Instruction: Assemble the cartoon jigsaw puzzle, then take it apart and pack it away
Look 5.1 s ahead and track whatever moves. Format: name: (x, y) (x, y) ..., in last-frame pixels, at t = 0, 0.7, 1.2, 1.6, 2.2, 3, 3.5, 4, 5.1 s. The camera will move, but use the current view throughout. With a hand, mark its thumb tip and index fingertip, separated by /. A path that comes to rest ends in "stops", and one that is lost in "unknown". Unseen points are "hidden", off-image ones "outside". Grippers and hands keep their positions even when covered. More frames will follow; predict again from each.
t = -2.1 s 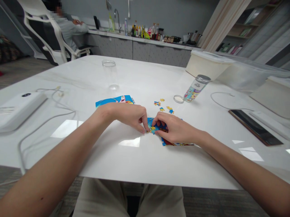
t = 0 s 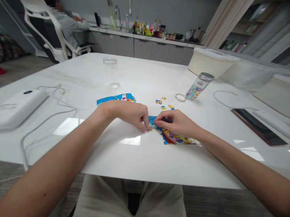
left hand: (144, 132)/(149, 132) (143, 132)/(149, 133) (143, 132)/(149, 133) (143, 132)/(149, 133) (144, 132)/(149, 132) (148, 126)/(151, 120) (149, 126)/(152, 119) (149, 122)/(152, 118) (147, 114)/(148, 112)
right hand: (156, 123)/(154, 126) (154, 125)/(152, 126) (155, 128)/(155, 127) (157, 131)/(153, 129) (160, 127)/(154, 129) (164, 126)/(162, 131) (175, 103)/(171, 108) (176, 107)/(174, 107) (166, 111)/(163, 112)

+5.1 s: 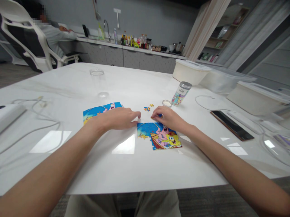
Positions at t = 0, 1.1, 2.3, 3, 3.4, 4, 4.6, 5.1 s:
yellow, red and blue puzzle piece: (148, 110) (148, 110) (150, 110) hidden hidden (153, 117) (153, 118) (152, 130)
left hand: (136, 122)/(137, 120) (143, 114)/(143, 111) (149, 119)/(150, 118) (149, 120)/(149, 118) (149, 121)/(150, 119) (154, 122)/(151, 120) (152, 122)/(150, 122) (139, 125)/(131, 125)
right hand: (154, 118)/(152, 119) (159, 112)/(155, 112) (154, 113)/(149, 108) (157, 115)/(155, 115) (157, 117)/(157, 116) (154, 119)/(154, 117) (153, 117)/(152, 115) (152, 129)/(149, 130)

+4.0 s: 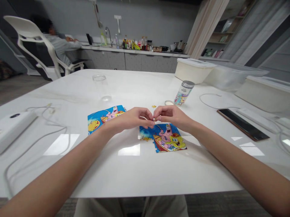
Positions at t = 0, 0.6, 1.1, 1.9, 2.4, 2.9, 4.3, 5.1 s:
yellow, red and blue puzzle piece: (154, 119) (154, 120) (153, 132) (150, 141) (142, 146) (142, 146) (142, 146) (143, 152)
left hand: (156, 124)/(152, 122) (154, 123)/(152, 124) (141, 127)/(133, 128) (138, 130)/(131, 131) (139, 137)/(132, 135) (140, 144)/(139, 139) (140, 140)/(142, 140) (141, 163)/(148, 156)
right hand: (156, 120)/(156, 119) (154, 119)/(154, 117) (155, 131)/(151, 132) (152, 137)/(149, 140) (146, 138)/(143, 142) (149, 131)/(145, 134) (152, 127)/(148, 130) (154, 123)/(150, 126)

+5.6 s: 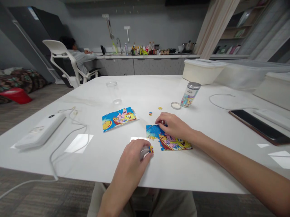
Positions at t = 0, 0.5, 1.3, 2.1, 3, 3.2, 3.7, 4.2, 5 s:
yellow, red and blue puzzle piece: (152, 149) (157, 142) (158, 141) (157, 144) (157, 144) (157, 144) (157, 145) (154, 152) (154, 153)
left hand: (148, 152)/(151, 148) (155, 143)/(158, 143) (158, 153)/(162, 146) (155, 156)/(160, 151) (155, 156)/(160, 151) (155, 156)/(160, 151) (154, 157)/(159, 152) (150, 153)/(152, 151) (149, 155)/(154, 154)
right hand: (161, 124)/(156, 126) (161, 124)/(156, 126) (161, 124)/(156, 126) (161, 125)/(156, 127) (161, 124)/(157, 126) (159, 128)/(156, 130) (158, 144)/(155, 145) (158, 152)/(159, 151) (158, 152)/(158, 155)

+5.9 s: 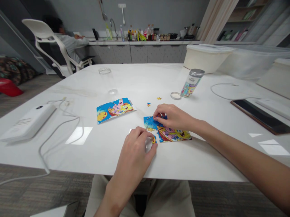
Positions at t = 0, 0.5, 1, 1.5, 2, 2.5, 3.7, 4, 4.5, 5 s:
yellow, red and blue puzzle piece: (154, 139) (155, 133) stops
left hand: (151, 142)/(153, 139) (154, 135)/(155, 133) (157, 145)/(161, 138) (157, 146)/(161, 138) (155, 144)/(154, 134) (145, 110)/(140, 116) (128, 104)/(121, 107) (117, 102)/(109, 107) (121, 101)/(110, 109) unknown
right hand: (156, 118)/(156, 121) (160, 125)/(158, 125) (160, 126)/(158, 125) (160, 126)/(158, 125) (160, 125)/(159, 125) (168, 102)/(167, 104) (170, 102)/(169, 103) (168, 102)/(167, 104) stops

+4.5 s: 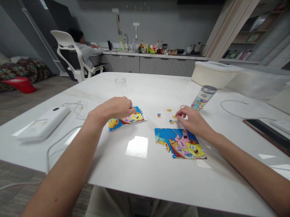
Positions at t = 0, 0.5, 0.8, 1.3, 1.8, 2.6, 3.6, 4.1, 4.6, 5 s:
mostly yellow puzzle piece: (175, 118) (175, 118) (175, 118) (175, 118) (175, 117) (172, 118) (168, 127) (164, 136) (161, 146) (160, 149)
right hand: (178, 116)/(177, 118) (180, 116)/(178, 117) (182, 115)/(179, 115) (181, 120)/(181, 120) (179, 118)/(177, 117) (172, 119)/(172, 119) (169, 130)/(170, 125) (166, 135)/(167, 132) (164, 143)/(161, 145) (169, 136)/(164, 137)

